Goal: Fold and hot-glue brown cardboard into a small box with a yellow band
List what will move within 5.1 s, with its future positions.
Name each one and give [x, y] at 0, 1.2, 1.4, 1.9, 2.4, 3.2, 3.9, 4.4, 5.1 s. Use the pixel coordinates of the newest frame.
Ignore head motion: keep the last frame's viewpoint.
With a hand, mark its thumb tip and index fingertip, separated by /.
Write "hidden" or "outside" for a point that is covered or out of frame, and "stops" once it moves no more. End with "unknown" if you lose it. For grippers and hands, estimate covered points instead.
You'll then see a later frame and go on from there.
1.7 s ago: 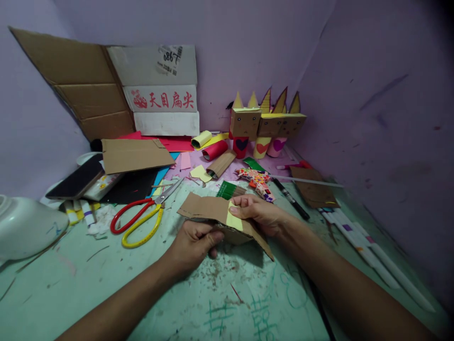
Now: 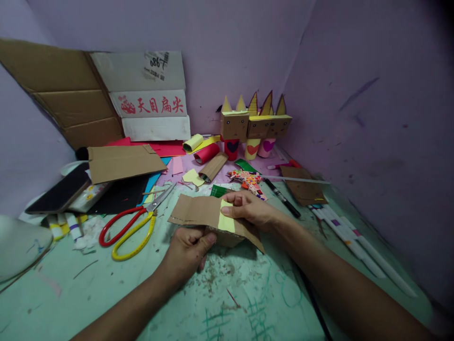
brown cardboard piece with yellow band: [216, 215] [216, 214] [215, 215] [214, 216] [212, 219] [213, 216] [216, 205] [214, 215] [213, 216]
left hand: [219, 233]/[204, 264] [216, 232]/[207, 260] [216, 232]/[205, 261] [199, 239]/[191, 254] [201, 232]/[207, 227] [203, 235]/[204, 218] [216, 228]/[210, 214] [217, 235]/[220, 233] [220, 237]/[223, 232]
right hand: [219, 213]/[217, 210] [219, 213]/[219, 209] [217, 213]/[217, 210] [214, 217]/[216, 211] [212, 219]/[213, 214] [214, 216]/[215, 210] [219, 203]/[219, 201] [217, 212]/[218, 209] [217, 214]/[217, 210]

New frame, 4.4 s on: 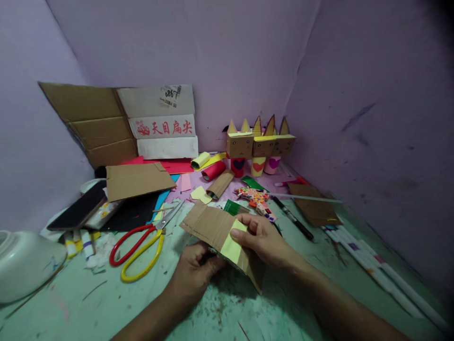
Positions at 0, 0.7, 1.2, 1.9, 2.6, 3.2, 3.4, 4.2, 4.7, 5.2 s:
brown cardboard piece with yellow band: [223, 236] [223, 237] [224, 239] [224, 239] [223, 238] [229, 222] [227, 222] [229, 228] stops
left hand: [227, 258]/[230, 255] [230, 260]/[233, 254] [233, 264]/[235, 258] [233, 262]/[234, 257] [233, 264]/[236, 253] [222, 247]/[218, 227] [224, 244]/[224, 237] [224, 248]/[223, 250] [225, 248]/[226, 252] [224, 248]/[225, 253]
right hand: [227, 233]/[228, 229] [227, 236]/[227, 231] [230, 238]/[228, 235] [226, 238]/[226, 234] [224, 240]/[226, 235] [231, 224]/[232, 218] [230, 228]/[233, 218] [229, 248]/[230, 235] [227, 250]/[229, 237] [224, 254]/[230, 238]

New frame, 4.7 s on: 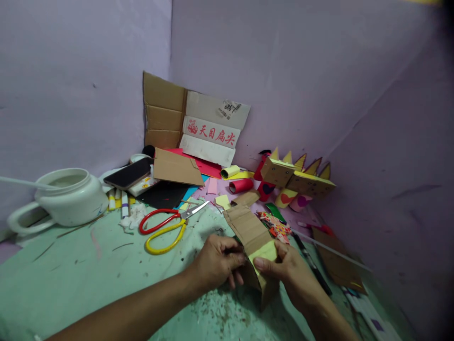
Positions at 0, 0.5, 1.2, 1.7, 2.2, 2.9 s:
brown cardboard piece with yellow band: [255, 243] [256, 243] [253, 239] [241, 245] [237, 248] [236, 239]
left hand: [251, 259]/[248, 264] [250, 259]/[247, 265] [247, 258]/[246, 253] [236, 270]/[237, 264] [233, 277]/[237, 270] [239, 260]/[236, 263]
right hand: [252, 262]/[251, 252] [251, 264]/[252, 253] [256, 249]/[255, 236] [268, 246]/[265, 228] [330, 230]/[313, 250] [273, 229]/[282, 238]

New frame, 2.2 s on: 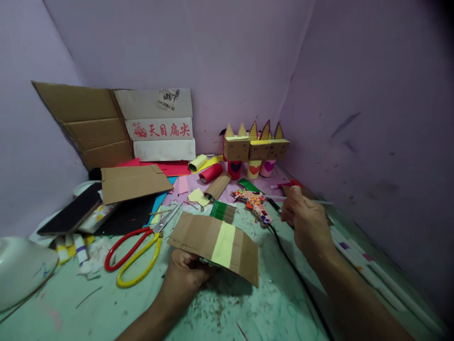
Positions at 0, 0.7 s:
brown cardboard piece with yellow band: [215, 242] [207, 235]
left hand: [217, 272]/[219, 263] [213, 255]/[214, 258]
right hand: [287, 188]/[280, 212] [246, 206]/[256, 211]

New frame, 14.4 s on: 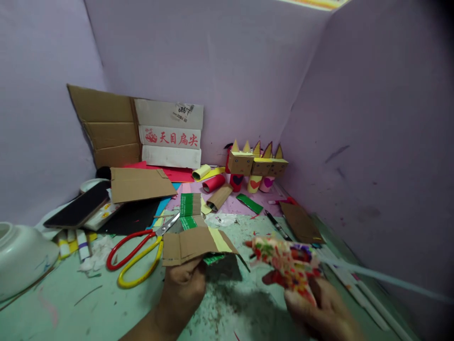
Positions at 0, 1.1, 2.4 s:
brown cardboard piece with yellow band: [204, 242] [216, 252] [228, 243]
colorful patterned hot glue gun: [289, 262] [249, 212] [249, 212]
left hand: [202, 259]/[216, 248] [213, 270]/[227, 278] [227, 268]/[222, 289]
right hand: [284, 285]/[274, 286] [226, 229]/[231, 253] [234, 234]/[232, 233]

